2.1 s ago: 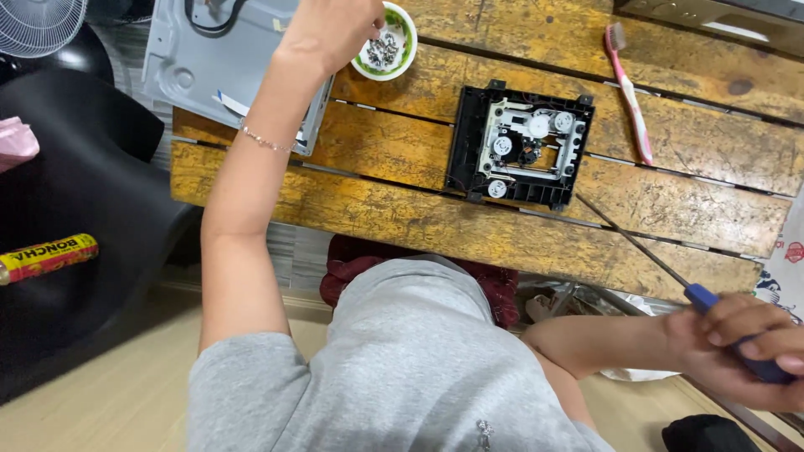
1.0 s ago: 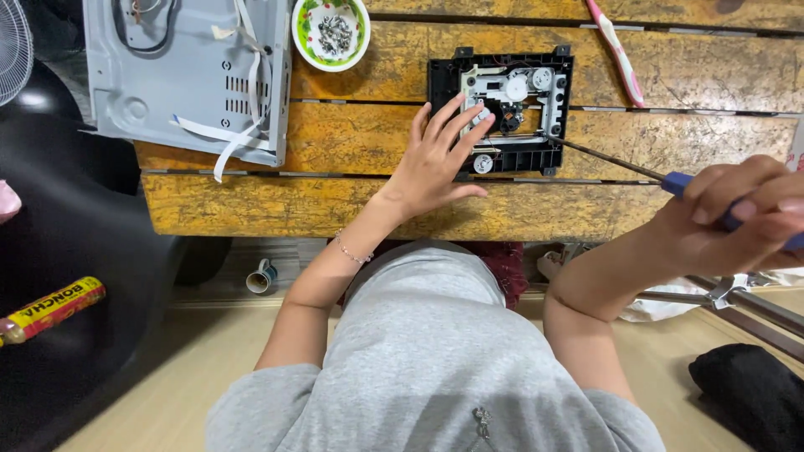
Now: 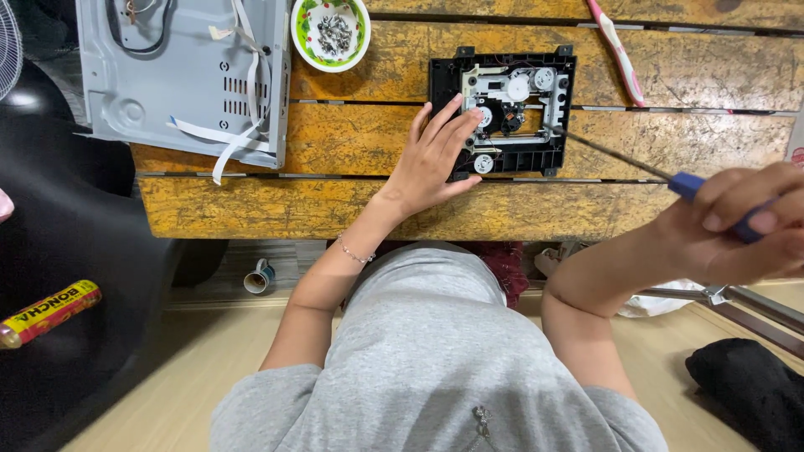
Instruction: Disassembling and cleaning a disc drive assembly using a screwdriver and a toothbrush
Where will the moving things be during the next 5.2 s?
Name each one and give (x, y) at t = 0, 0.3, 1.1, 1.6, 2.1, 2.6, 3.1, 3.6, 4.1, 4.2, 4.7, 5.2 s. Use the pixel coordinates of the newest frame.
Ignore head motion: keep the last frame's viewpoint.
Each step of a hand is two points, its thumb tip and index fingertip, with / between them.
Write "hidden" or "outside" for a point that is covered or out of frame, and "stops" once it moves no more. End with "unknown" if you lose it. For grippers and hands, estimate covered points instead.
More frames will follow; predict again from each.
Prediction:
blue-handled screwdriver: (673, 181) (675, 144) (675, 129) (721, 102) (706, 81) (711, 87) (719, 86) (737, 87) (738, 90) (732, 88) (753, 82) outside
left hand: (484, 179)/(479, 115) (484, 178)/(481, 115) (421, 353)/(529, 297) (300, 395)/(550, 343) (497, 144)/(518, 141) (494, 143)/(500, 116) (500, 157)/(505, 130) stops
right hand: outside/(765, 226) (795, 168)/(753, 178) (792, 160)/(757, 172) outside/(783, 140) outside/(776, 101) outside/(791, 107) outside outside outside outside outside (775, 28)/(753, 63)

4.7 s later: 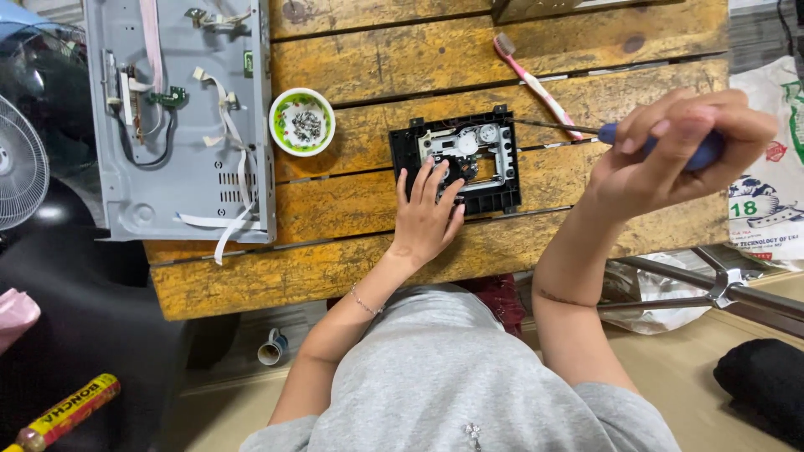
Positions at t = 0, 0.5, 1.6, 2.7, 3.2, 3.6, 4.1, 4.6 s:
blue-handled screwdriver: (603, 132) (639, 112) (579, 74) hidden (622, 74) (588, 69) (580, 89) (614, 81)
left hand: (462, 204)/(461, 182) (462, 204)/(461, 182) (463, 203)/(462, 180) (464, 207)/(458, 178) (463, 207)/(461, 183) (472, 181)/(472, 167) (495, 136)/(498, 104) (492, 125)/(496, 108)
right hand: (705, 122)/(693, 129) (608, 91)/(606, 116) (704, 60)/(627, 68) unknown

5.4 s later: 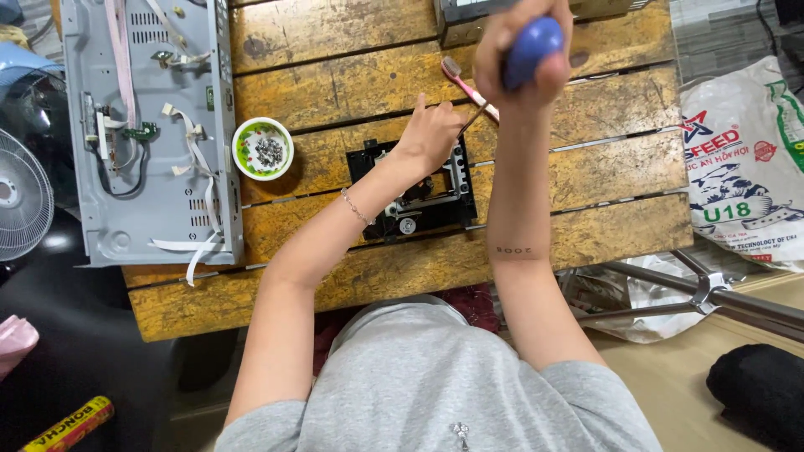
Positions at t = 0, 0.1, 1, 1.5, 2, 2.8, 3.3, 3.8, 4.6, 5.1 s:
blue-handled screwdriver: (510, 78) (493, 88) (504, 71) (518, 81) (534, 70) (519, 94) (540, 84) (554, 92) (581, 102) (611, 119)
left hand: (443, 129)/(463, 119) (446, 128)/(467, 119) (447, 128)/(460, 125) (448, 133)/(464, 126) (454, 139)/(461, 125) (463, 139)/(457, 124) (459, 140)/(457, 126) (464, 140)/(461, 126) (458, 134)/(458, 133) (466, 114)/(468, 109)
right hand: (555, 70)/(514, 43) (532, 43)/(495, 35) (556, 16)/(506, 18) (553, 69)/(521, 69) (557, 83)/(552, 29) (600, 63)/(546, 51) (609, 70)/(555, 58) (619, 126)/(578, 57) (713, 109)/(691, 79) (666, 118)/(663, 131)

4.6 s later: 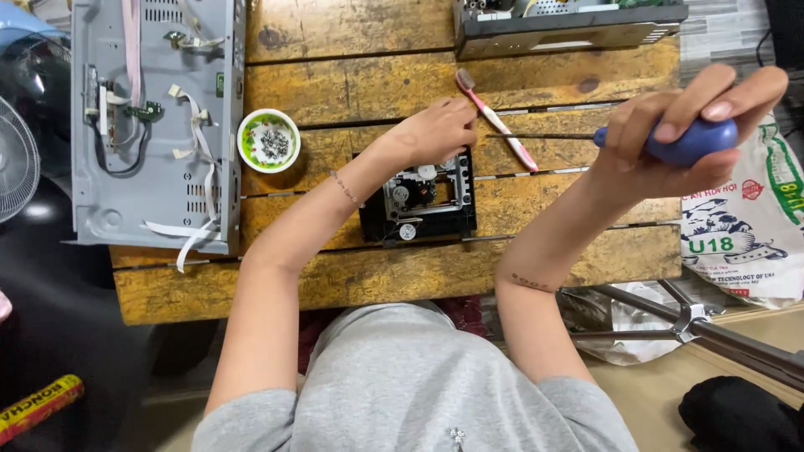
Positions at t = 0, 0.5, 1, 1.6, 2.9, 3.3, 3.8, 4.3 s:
blue-handled screwdriver: (599, 137) (618, 150) (643, 134) (530, 165) (523, 181) (523, 181) (525, 187) (591, 239)
left hand: (466, 147)/(465, 146) (476, 128)/(478, 124) (356, 87)/(340, 73) (347, 110)/(351, 86) (413, 196)/(417, 188) (324, 247)/(329, 237) (358, 263)/(356, 228) (420, 249)/(384, 201)
right hand: (728, 160)/(708, 127) (672, 156)/(667, 167) (689, 162)/(702, 146) (535, 180)/(550, 173) (232, 372)/(210, 423) (630, 192)/(609, 168) (555, 203)/(566, 197) (708, 275)/(673, 254)

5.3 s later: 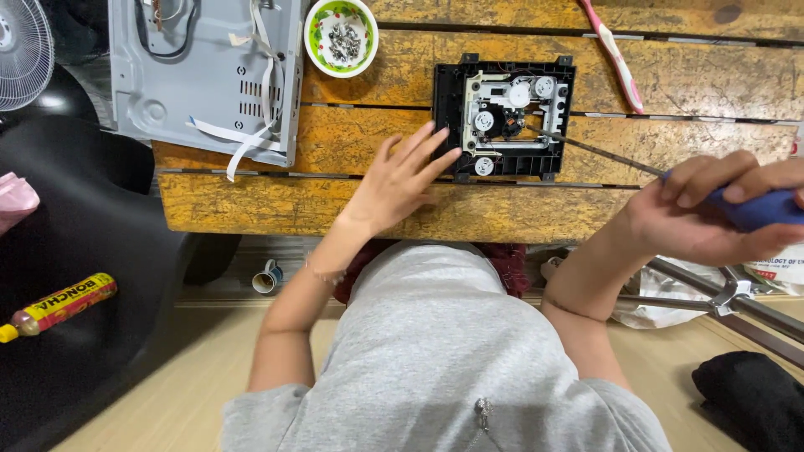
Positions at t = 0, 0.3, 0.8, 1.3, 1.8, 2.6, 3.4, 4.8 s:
blue-handled screwdriver: (666, 176) (688, 223) (700, 257) (730, 301) (703, 246) (690, 160) (643, 139) (559, 83)
black disc drive assembly: (502, 119) (502, 119) (498, 112) (503, 43) (488, 81) (503, 88) (527, 112) (516, 118)
left hand: (438, 201)/(457, 151) (438, 176)/(473, 139) (427, 175)/(464, 136) (439, 44)/(450, 38) (426, 39)/(405, 33) (472, 81)/outside (475, 125)/(490, 86) (478, 118)/(492, 85)
right hand: (790, 241)/(758, 200) outside/(756, 254) outside/(749, 286) (803, 397)/(773, 339) outside/(759, 277) (794, 200)/(779, 173) (756, 152)/(733, 120) (582, 129)/(609, 35)

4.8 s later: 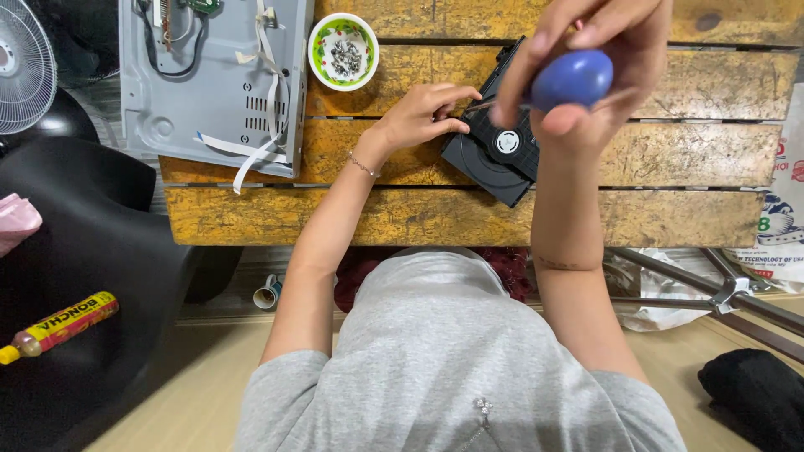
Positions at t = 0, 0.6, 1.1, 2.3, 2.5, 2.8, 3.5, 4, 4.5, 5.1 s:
blue-handled screwdriver: (534, 92) (553, 97) (541, 92) (545, 83) (546, 72) (564, 93) (591, 71) (589, 83) (555, 82) (612, 75)
black disc drive assembly: (505, 128) (511, 125) (509, 122) (508, 122) (508, 120) (507, 120) (500, 122) (504, 122) (509, 116) (512, 111)
right hand: (561, 133)/(580, 49) (633, 92)/(606, 52) (602, 103)/(615, 39) (603, 88)/(599, 38) (653, 54)/(589, 9) (596, 128)/(620, 57) (663, 72)/(608, 18) (659, 88)/(598, 41) (614, 94)/(633, 33) (636, 87)/(665, 31)

